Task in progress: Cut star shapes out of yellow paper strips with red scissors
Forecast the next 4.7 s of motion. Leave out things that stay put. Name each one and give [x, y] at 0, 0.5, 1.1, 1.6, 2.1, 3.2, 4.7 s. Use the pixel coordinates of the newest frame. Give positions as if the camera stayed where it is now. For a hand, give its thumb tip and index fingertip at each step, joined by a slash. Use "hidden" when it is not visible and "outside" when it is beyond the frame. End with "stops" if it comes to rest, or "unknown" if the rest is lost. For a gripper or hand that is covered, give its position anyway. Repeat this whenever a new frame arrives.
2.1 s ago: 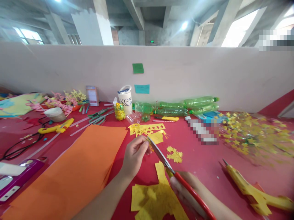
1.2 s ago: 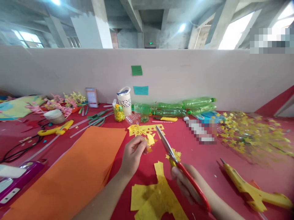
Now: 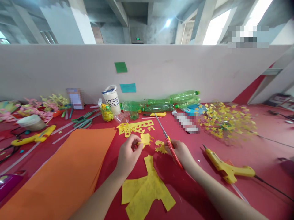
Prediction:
red-handled scissors: [169, 142] [171, 141] [170, 144] [166, 149] [160, 160] stops
yellow paper strip with ragged cutouts: [145, 139] [145, 144] [157, 148] [148, 149] [129, 138] [132, 142] [132, 143]
left hand: [142, 143]/[141, 144] [138, 144]/[137, 143] [144, 143]/[145, 144] [145, 144]/[144, 152] [128, 133]/[128, 137] [135, 136]/[135, 137] [134, 136]/[134, 140]
right hand: [168, 148]/[170, 150] [165, 146]/[168, 149] [162, 151]/[167, 156] [157, 153]/[163, 161] [154, 169]/[167, 172] [154, 167]/[166, 174] [152, 167]/[167, 173]

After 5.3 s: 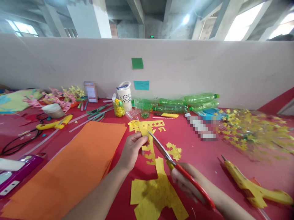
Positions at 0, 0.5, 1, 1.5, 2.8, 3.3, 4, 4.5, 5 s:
red-handled scissors: [175, 165] [176, 164] [175, 166] [174, 166] [174, 167] [175, 167] [177, 160] [173, 167] [171, 170]
yellow paper strip with ragged cutouts: [148, 141] [150, 135] [150, 136] [151, 137] [142, 135] [143, 136] [150, 128] [141, 129] [143, 130]
left hand: [148, 137]/[146, 144] [147, 135]/[148, 144] [149, 136]/[150, 145] [150, 137]/[149, 147] [142, 133]/[138, 139] [143, 135]/[139, 143] [164, 150]/[161, 166] [145, 133]/[147, 141] [144, 133]/[144, 140]
right hand: [170, 170]/[180, 182] [170, 170]/[182, 181] [171, 171]/[180, 183] [169, 169]/[177, 186] [167, 175]/[180, 185] [167, 171]/[181, 183] [172, 160]/[174, 179] [165, 168]/[176, 184] [166, 174]/[175, 190]

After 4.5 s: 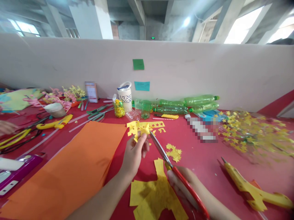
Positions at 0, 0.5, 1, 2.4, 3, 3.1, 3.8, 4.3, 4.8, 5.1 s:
yellow paper strip with ragged cutouts: [142, 130] [144, 131] [146, 133] [146, 133] [139, 132] [140, 134] [148, 133] [149, 134] stops
left hand: [145, 134]/[148, 142] [144, 134]/[145, 141] [145, 135]/[144, 143] [145, 135]/[145, 141] [133, 132]/[137, 130] [134, 130]/[140, 132] [146, 134]/[143, 143] [149, 136]/[144, 145] stops
right hand: [165, 170]/[176, 185] [166, 176]/[175, 192] [167, 174]/[176, 190] [166, 175]/[178, 188] [167, 172]/[179, 179] [167, 173]/[179, 179] [168, 171]/[177, 185] [168, 173]/[176, 189] [169, 170]/[174, 188] [170, 171]/[175, 189]

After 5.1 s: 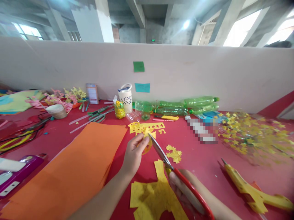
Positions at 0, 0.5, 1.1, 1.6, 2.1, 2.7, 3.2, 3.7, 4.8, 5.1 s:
red-handled scissors: [174, 170] [174, 171] [173, 171] [178, 163] [174, 171] stops
yellow paper strip with ragged cutouts: [147, 137] [144, 140] [147, 140] [150, 130] [141, 130] [144, 133] [144, 134] [145, 136] [140, 138] [140, 138]
left hand: [148, 137]/[145, 147] [146, 137]/[144, 147] [144, 137]/[144, 147] [157, 146]/[159, 157] [145, 135]/[147, 144] [145, 135]/[146, 145] [144, 136]/[145, 144] [143, 136]/[145, 145] [150, 139]/[151, 151] [150, 139]/[150, 152]
right hand: [170, 172]/[175, 191] [168, 178]/[178, 188] [167, 178]/[179, 188] [173, 163]/[176, 184] [167, 174]/[179, 187] [168, 175]/[181, 190] [164, 178]/[182, 187] [167, 179]/[176, 188] [170, 170]/[174, 190] [170, 170]/[174, 190]

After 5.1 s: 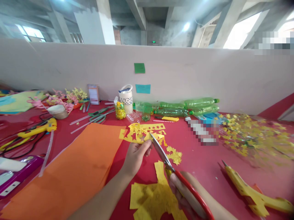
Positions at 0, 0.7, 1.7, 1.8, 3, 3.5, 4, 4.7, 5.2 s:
yellow paper strip with ragged cutouts: [141, 139] [144, 134] [147, 132] [147, 132] [145, 134] [145, 134] [145, 135] stops
left hand: [150, 140]/[151, 153] [144, 135]/[144, 144] [147, 138]/[147, 146] [147, 138]/[147, 147] [146, 138]/[147, 145] [146, 139]/[147, 145] [145, 139]/[146, 147] [146, 139]/[145, 146] [149, 140]/[149, 145]
right hand: [170, 171]/[175, 191] [167, 174]/[178, 190] [169, 176]/[178, 192] [168, 176]/[177, 191] [166, 173]/[179, 191] [166, 172]/[179, 191] [166, 179]/[180, 189] [167, 178]/[176, 190] [166, 174]/[174, 192]

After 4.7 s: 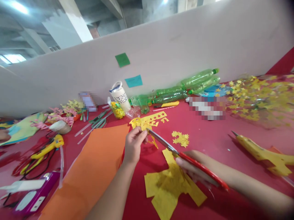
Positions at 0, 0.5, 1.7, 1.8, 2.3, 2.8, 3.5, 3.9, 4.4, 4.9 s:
yellow paper strip with ragged cutouts: [146, 129] [145, 127] [143, 128] [143, 128] [145, 127] [150, 124] [152, 128] stops

